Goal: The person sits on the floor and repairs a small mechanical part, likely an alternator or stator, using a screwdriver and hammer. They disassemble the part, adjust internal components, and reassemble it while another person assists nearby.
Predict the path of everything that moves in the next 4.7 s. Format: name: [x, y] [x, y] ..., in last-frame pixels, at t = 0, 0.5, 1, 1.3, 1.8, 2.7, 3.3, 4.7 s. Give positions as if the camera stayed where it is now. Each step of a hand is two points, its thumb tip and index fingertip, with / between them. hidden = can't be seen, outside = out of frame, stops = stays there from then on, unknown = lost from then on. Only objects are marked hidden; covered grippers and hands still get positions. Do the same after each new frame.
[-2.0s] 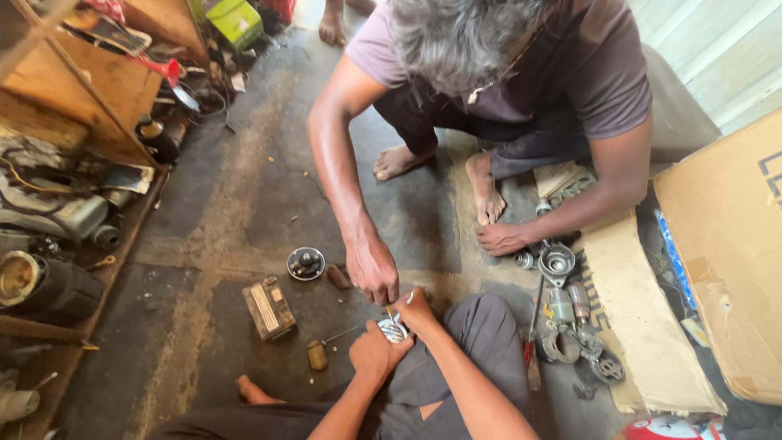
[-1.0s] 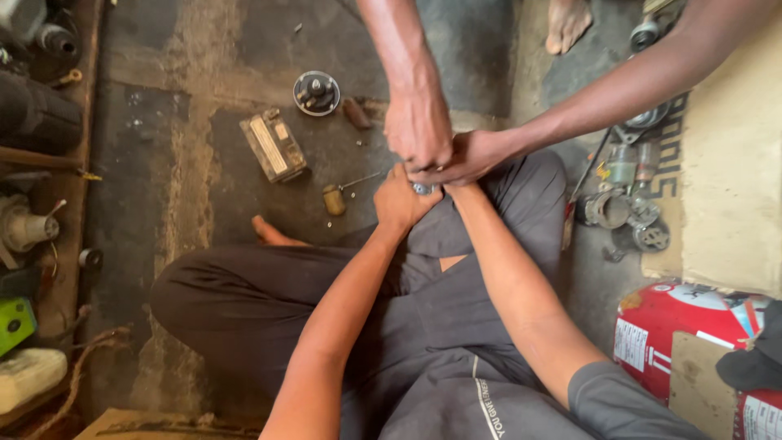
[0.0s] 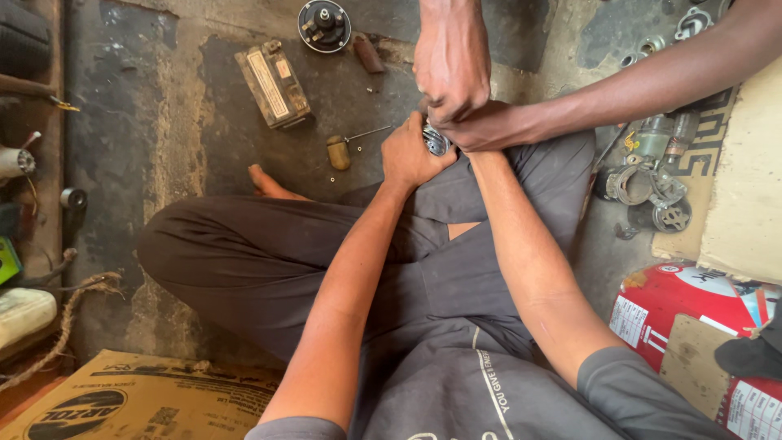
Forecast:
left hand: [454, 146]/[423, 123] [455, 149]/[424, 123] [454, 146]/[427, 113] [454, 144]/[425, 110] [456, 141]/[423, 97] [452, 150]/[425, 119] [454, 153]/[422, 123] [457, 148]/[426, 116]
right hand: [456, 113]/[439, 103] [447, 120]/[439, 107] [442, 114]/[427, 99] [471, 94]/[460, 85] [472, 115]/[465, 112] [435, 138]/[435, 134] [463, 108]/[457, 100] [447, 107]/[441, 105]

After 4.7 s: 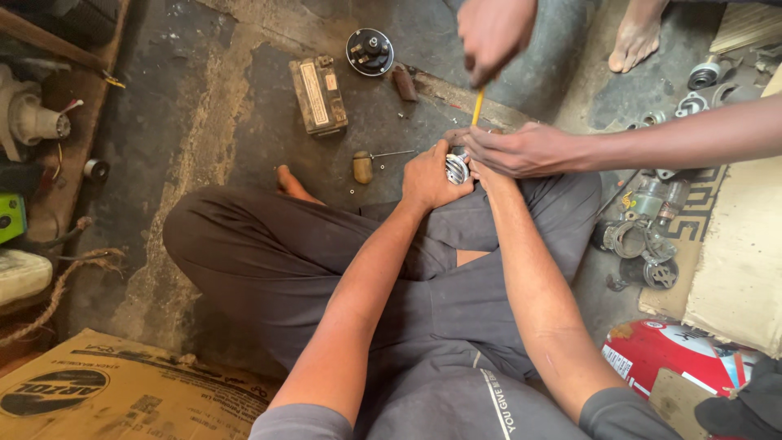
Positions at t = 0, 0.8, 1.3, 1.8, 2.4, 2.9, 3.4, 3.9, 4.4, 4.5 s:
left hand: [472, 181]/[447, 149] [471, 176]/[451, 135] [473, 169]/[455, 123] [472, 182]/[447, 157] [474, 181]/[448, 155] [473, 180]/[448, 155] [474, 178]/[448, 148] [471, 181]/[451, 154] stops
right hand: [466, 144]/[460, 141] [457, 125]/[449, 122] [457, 118]/[465, 120] [463, 133]/[455, 130] [463, 134]/[462, 131] [466, 124]/[475, 126] [463, 122]/[472, 123] [477, 121]/[476, 126] [493, 119]/[471, 131] [494, 119]/[471, 132]

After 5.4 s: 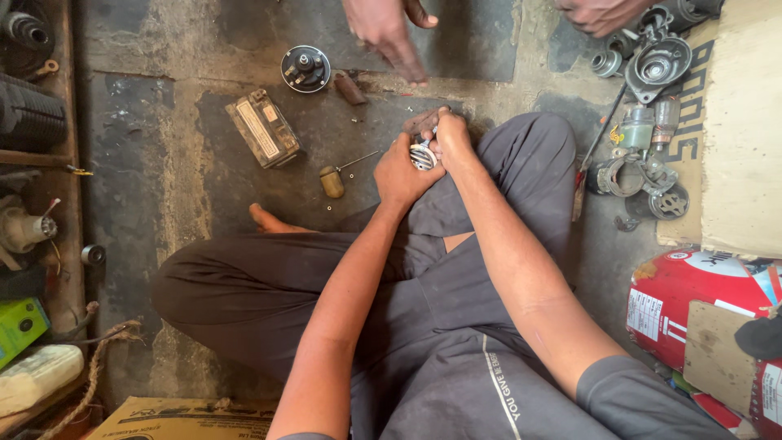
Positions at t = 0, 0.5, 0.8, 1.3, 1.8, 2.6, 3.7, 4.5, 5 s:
round black horn with chrome grille: [422, 156] [423, 155] [415, 151] [419, 146] [434, 189] [439, 205] [439, 207] [440, 192] [437, 194]
small silver spanner: [433, 132] [434, 131] [453, 114] [407, 99] stops
left hand: [445, 160]/[413, 150] [443, 164]/[407, 143] [433, 158]/[403, 135] [407, 125]/[413, 111] [444, 198]/[433, 163] [437, 218]/[430, 180] [429, 235]/[432, 182] [440, 226]/[433, 174] [439, 222]/[426, 175]
right hand: [444, 102]/[433, 118] [444, 100]/[433, 116] [467, 91]/[453, 97] [436, 147]/[448, 108] [436, 220]/[430, 166] [443, 223]/[432, 184] [442, 219]/[439, 189] [426, 200]/[436, 168] [425, 206]/[431, 170]

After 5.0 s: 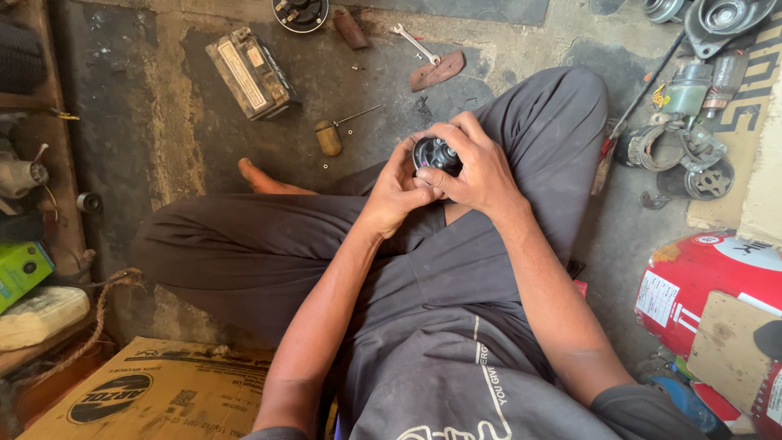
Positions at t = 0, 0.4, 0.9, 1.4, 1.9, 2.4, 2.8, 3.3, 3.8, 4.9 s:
round black horn with chrome grille: [436, 158] [435, 159] [433, 161] [419, 150] [408, 144] [392, 135] [395, 131] [403, 123] [418, 135] [408, 129]
long red-handled screwdriver: [621, 123] [621, 123] [621, 123] [621, 123] [621, 123] [621, 123] [615, 131] [584, 200] [468, 267] [459, 264]
left hand: [437, 190]/[428, 134] [434, 188]/[428, 134] [431, 183]/[428, 130] [421, 144]/[431, 123] [408, 133]/[414, 112] [399, 131]/[398, 105] [392, 118]/[392, 103] [403, 118]/[410, 106] [401, 114]/[421, 115] [387, 110]/[416, 111]
right hand: [419, 172]/[431, 131] [424, 158]/[429, 135] [432, 140]/[439, 129] [446, 143]/[450, 122] [537, 151]/[558, 127] [609, 183]/[621, 175] [600, 167]/[601, 162] [612, 251]/[591, 227] [534, 290]/[530, 258] [546, 268]/[556, 241]

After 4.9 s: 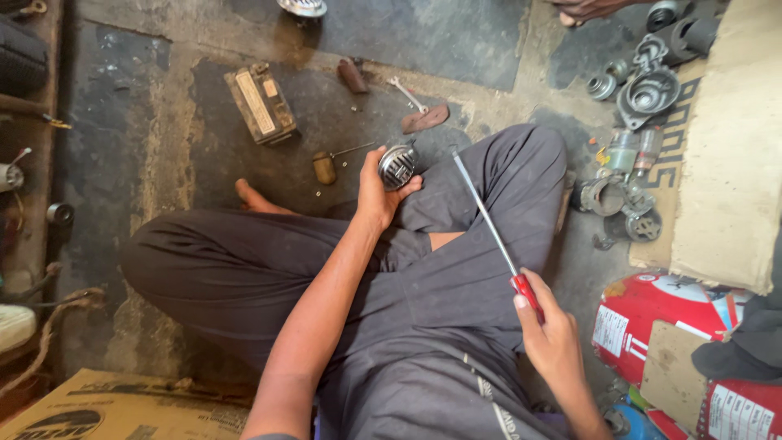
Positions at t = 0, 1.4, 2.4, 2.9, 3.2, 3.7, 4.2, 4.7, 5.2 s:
long red-handled screwdriver: [499, 240] [478, 214] [276, 174] [207, 171] [330, 173] [434, 190] [472, 186] [450, 191] [462, 198]
left hand: [380, 148]/[405, 152] [411, 181]/[402, 158] [417, 177]/[388, 159] [422, 174]/[394, 152] [420, 171]/[396, 150] [418, 168]/[398, 141] [419, 169]/[397, 144] stops
right hand: [521, 295]/[529, 271] [507, 286]/[509, 259] [500, 278]/[505, 252] [516, 264]/[514, 240] [533, 229]/[526, 228] [527, 210]/[520, 209] [533, 216]/[532, 202] [499, 278]/[493, 258] [506, 276]/[495, 262]

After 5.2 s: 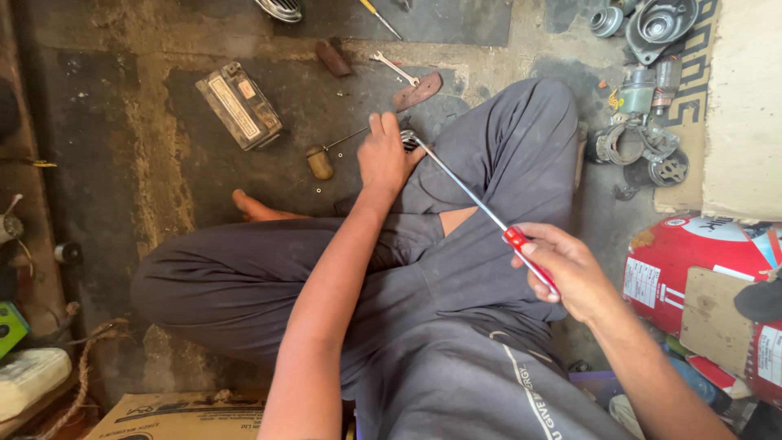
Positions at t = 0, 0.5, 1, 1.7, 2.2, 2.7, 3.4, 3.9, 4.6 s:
long red-handled screwdriver: [487, 213] [481, 199] [485, 197] [495, 190] [492, 189] [492, 185] stops
left hand: [426, 148]/[392, 126] [413, 161]/[381, 133] [412, 155]/[384, 136] [411, 157]/[385, 131] [411, 154]/[382, 130] [408, 157]/[381, 129] [417, 129]/[387, 126] stops
right hand: [529, 246]/[515, 232] [524, 234]/[516, 219] [526, 235]/[517, 218] [541, 218]/[529, 207] [537, 216]/[526, 204] [547, 210]/[532, 205] [553, 202]/[538, 204] [555, 199]/[539, 200] [553, 205]/[538, 206]

